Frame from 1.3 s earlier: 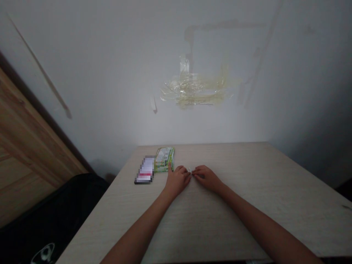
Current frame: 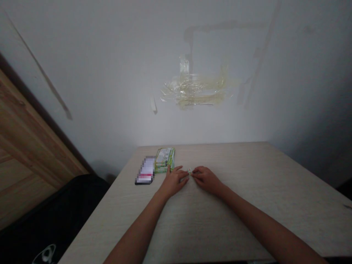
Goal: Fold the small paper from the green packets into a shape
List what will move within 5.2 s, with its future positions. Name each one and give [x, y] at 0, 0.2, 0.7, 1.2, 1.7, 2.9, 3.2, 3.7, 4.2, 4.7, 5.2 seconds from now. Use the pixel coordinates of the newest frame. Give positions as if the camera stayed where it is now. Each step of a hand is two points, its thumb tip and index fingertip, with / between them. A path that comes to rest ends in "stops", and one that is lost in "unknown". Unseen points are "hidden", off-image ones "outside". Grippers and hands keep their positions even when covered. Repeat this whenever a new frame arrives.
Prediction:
right hand: [195, 178]/[190, 177] [195, 177]/[190, 175] [195, 177]/[191, 177] [195, 178]/[192, 177] [195, 179]/[191, 178] [192, 176]/[189, 175] [193, 177]/[191, 178] [195, 175]/[191, 173] [194, 175]/[194, 170] stops

